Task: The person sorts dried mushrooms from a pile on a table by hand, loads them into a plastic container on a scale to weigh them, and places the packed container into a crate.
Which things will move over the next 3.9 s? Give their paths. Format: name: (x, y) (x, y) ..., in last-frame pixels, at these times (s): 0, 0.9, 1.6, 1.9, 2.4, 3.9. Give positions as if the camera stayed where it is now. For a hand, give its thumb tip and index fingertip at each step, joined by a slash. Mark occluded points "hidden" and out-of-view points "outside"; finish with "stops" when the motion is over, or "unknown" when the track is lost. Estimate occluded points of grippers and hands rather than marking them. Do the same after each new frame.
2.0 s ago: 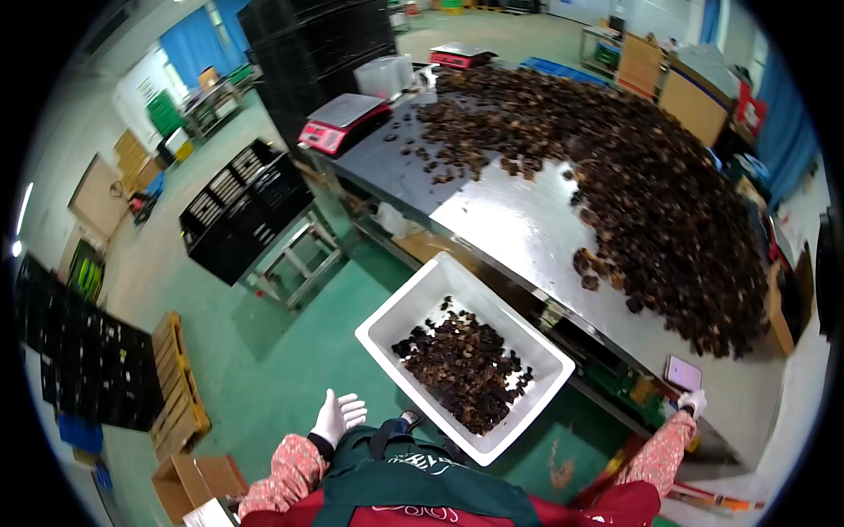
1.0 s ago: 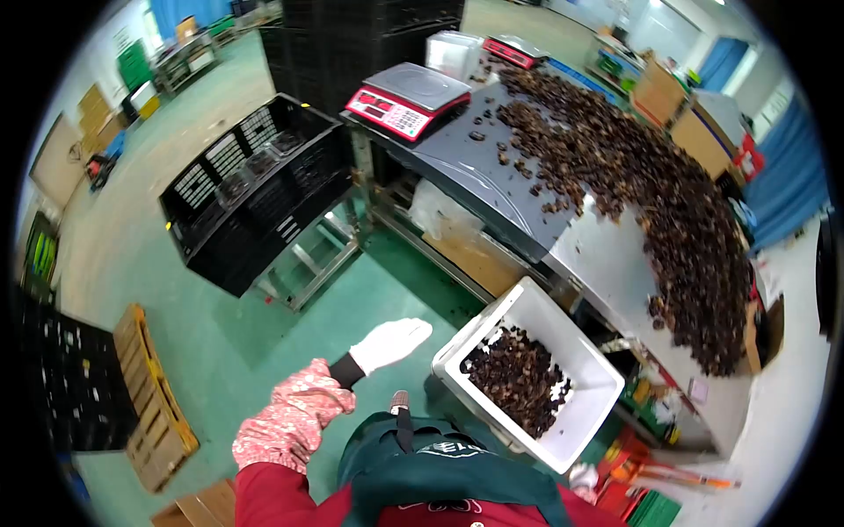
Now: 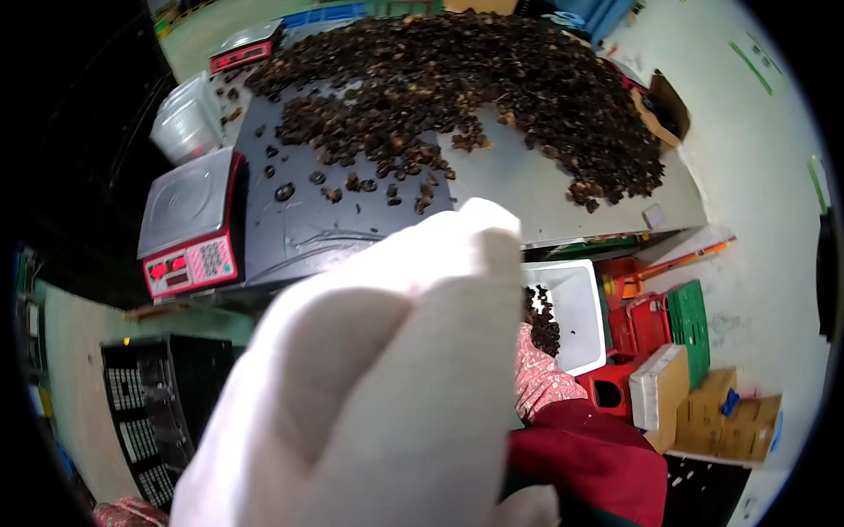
clear plastic clamshell container: hidden (166, 84) (177, 98) (153, 90) (179, 200) (181, 208)
left hand: (479, 428)/(468, 369) (161, 107)/(167, 107) (171, 114)/(170, 116) (136, 105)/(136, 102) (163, 237)/(162, 235) (285, 194)/(275, 176)
right hand: (451, 266)/(440, 269) (380, 217)/(373, 222) (362, 229)/(355, 233) (368, 226)/(365, 229) (398, 177)/(432, 154) (351, 174)/(352, 157)

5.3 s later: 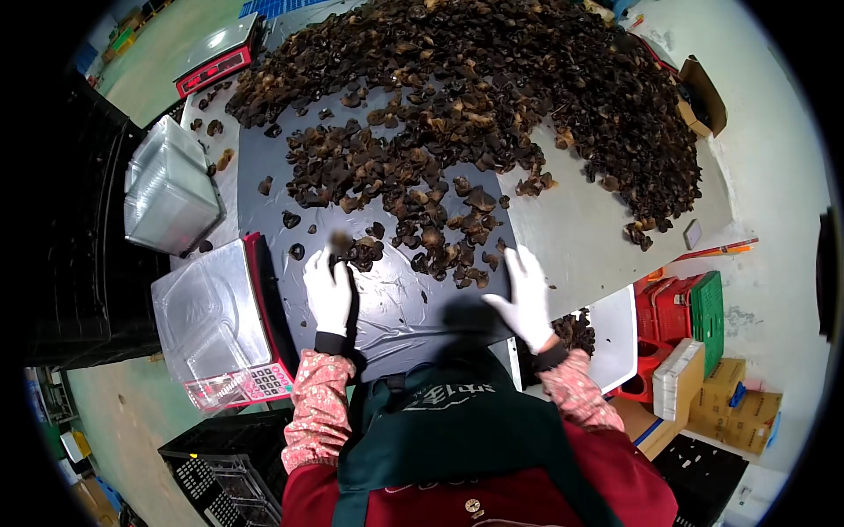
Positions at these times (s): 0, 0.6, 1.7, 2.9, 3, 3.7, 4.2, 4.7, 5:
handful of dark dried mushrooms: (356, 250) (362, 256) (210, 359) stops
handful of dark dried mushrooms: hidden hidden hidden (359, 254) (366, 253) (340, 276) (353, 271) (384, 251) (402, 241)
left hand: (341, 267)/(326, 249) (357, 271)/(353, 260) (187, 389)/(167, 367) (360, 276)/(338, 252) (374, 271)/(344, 240) (340, 276)/(338, 265) (357, 272)/(344, 256) (383, 260)/(379, 239) (415, 255)/(391, 222)
right hand: (490, 297)/(512, 251) (418, 256)/(416, 235) (182, 365)/(170, 357) (449, 255)/(442, 250) (514, 276)/(508, 272) (393, 246)/(393, 241) (477, 291)/(474, 283) (503, 247)/(513, 221) (417, 220)/(426, 185)

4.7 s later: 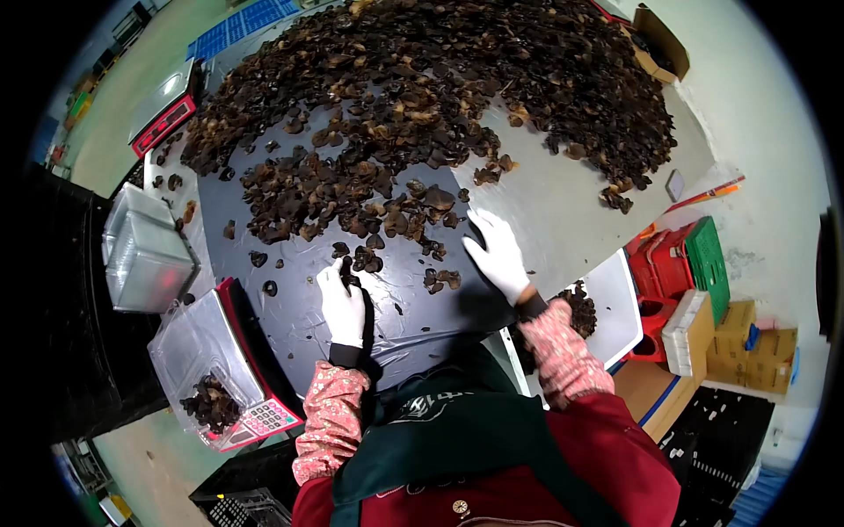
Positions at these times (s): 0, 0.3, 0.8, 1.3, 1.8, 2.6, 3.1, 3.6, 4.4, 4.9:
handful of dark dried mushrooms: (348, 273) (364, 259) (343, 294) (337, 312) (347, 300) (372, 271) (331, 296) (179, 436) hidden hidden
left hand: (349, 282)/(341, 262) (379, 270)/(349, 243) (342, 296)/(338, 285) (313, 295)/(334, 296) (346, 299)/(348, 289) (376, 281)/(364, 257) (315, 306)/(309, 306) (184, 422)/(179, 424) (225, 431)/(170, 417) (207, 420)/(172, 408)
right hand: (467, 244)/(472, 215) (375, 235)/(378, 197) (435, 235)/(426, 228) (409, 285)/(405, 281) (397, 313)/(388, 297) (409, 281)/(417, 232) (351, 254)/(342, 243) (338, 229)/(340, 223) (198, 425)/(182, 411) (221, 395)/(198, 363)

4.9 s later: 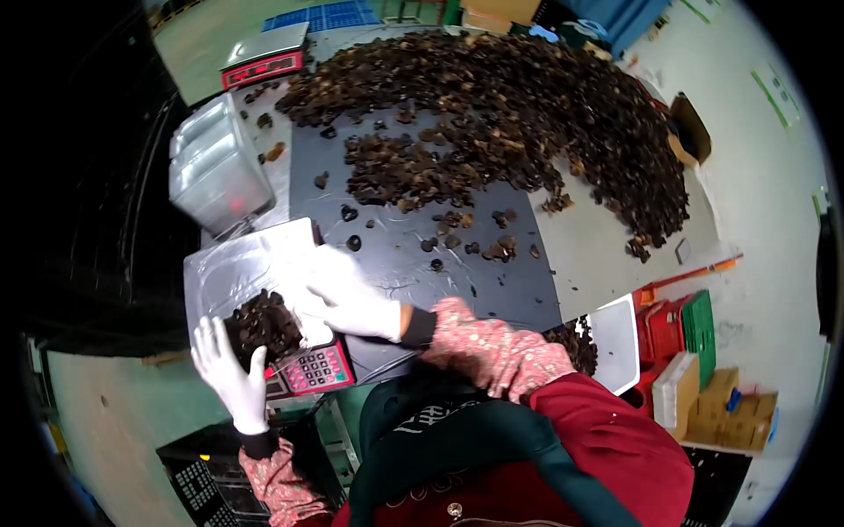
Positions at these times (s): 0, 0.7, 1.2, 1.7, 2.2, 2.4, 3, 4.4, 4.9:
handful of dark dried mushrooms: hidden (437, 259) (474, 256) (476, 253) (430, 267) (431, 260) (485, 248) hidden hidden
left hand: (253, 348)/(217, 318) (435, 263)/(428, 248) (484, 269)/(462, 231) (472, 260)/(469, 253) (426, 264)/(428, 243) (419, 246)/(431, 244) (490, 250)/(482, 245) (329, 343)/(321, 335) (229, 346)/(220, 342)
right hand: (307, 310)/(295, 268) (460, 255)/(458, 252) (472, 227)/(472, 227) (554, 264)/(553, 250) (479, 254)/(488, 238) (490, 239)/(498, 238) (524, 254)/(527, 247) (404, 301)/(399, 291) (360, 268)/(358, 266)

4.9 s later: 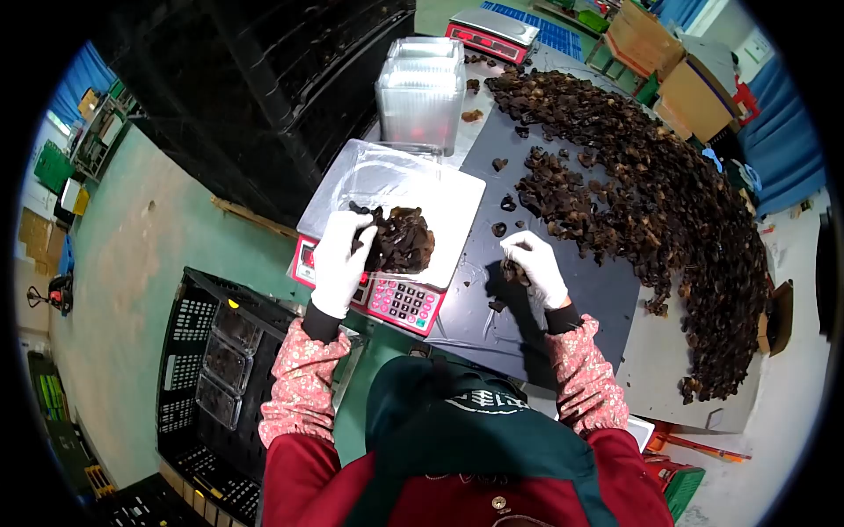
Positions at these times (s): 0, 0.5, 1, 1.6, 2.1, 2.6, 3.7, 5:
clear plastic clamshell container: (394, 215) (394, 215) (394, 215) (388, 217) (393, 234) (400, 221) (369, 217) hidden
handful of dark dried mushrooms: (394, 241) (394, 241) (394, 241) (394, 241) (389, 232) (399, 218) (367, 218) hidden
left hand: (368, 228)/(364, 219) (533, 287)/(528, 279) (564, 309)/(563, 272) (329, 258)/(328, 247) (330, 245)/(336, 227) (346, 248)/(359, 244) (323, 264)/(317, 239) unknown
right hand: (508, 249)/(506, 248) (549, 272)/(545, 270) (581, 271)/(585, 261) (427, 157)/(438, 157) (448, 233)/(455, 220) (456, 226)/(450, 219) (436, 232)/(433, 220) unknown

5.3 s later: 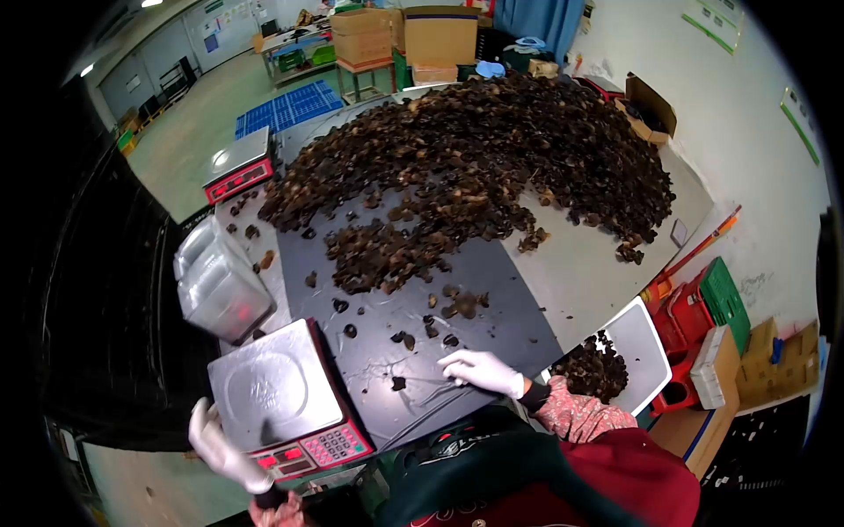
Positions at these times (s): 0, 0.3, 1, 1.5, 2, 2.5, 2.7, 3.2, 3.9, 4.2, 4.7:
heap of dark dried mushrooms: hidden hidden hidden hidden hidden (355, 167) (355, 167) (357, 170) (400, 246) (415, 278) (405, 253)
left hand: (208, 423)/(201, 405) (398, 283)/(396, 272) (356, 267)/(352, 256) (394, 253)/(396, 239) (436, 245)/(436, 238) (278, 208)/(269, 209) (261, 196)/(257, 194) (303, 154)/(306, 161) (374, 187)/(378, 182) (401, 235)/(403, 216) (310, 140)/(306, 141)
right hand: (450, 370)/(441, 365) (510, 254)/(505, 257) (411, 148)/(414, 147) (561, 215)/(558, 216) (634, 332)/(635, 332) (452, 136)/(447, 118) (393, 93)/(393, 86) (376, 122)/(372, 122) (401, 182)/(388, 165) (441, 225)/(414, 194) (431, 81)/(434, 77)

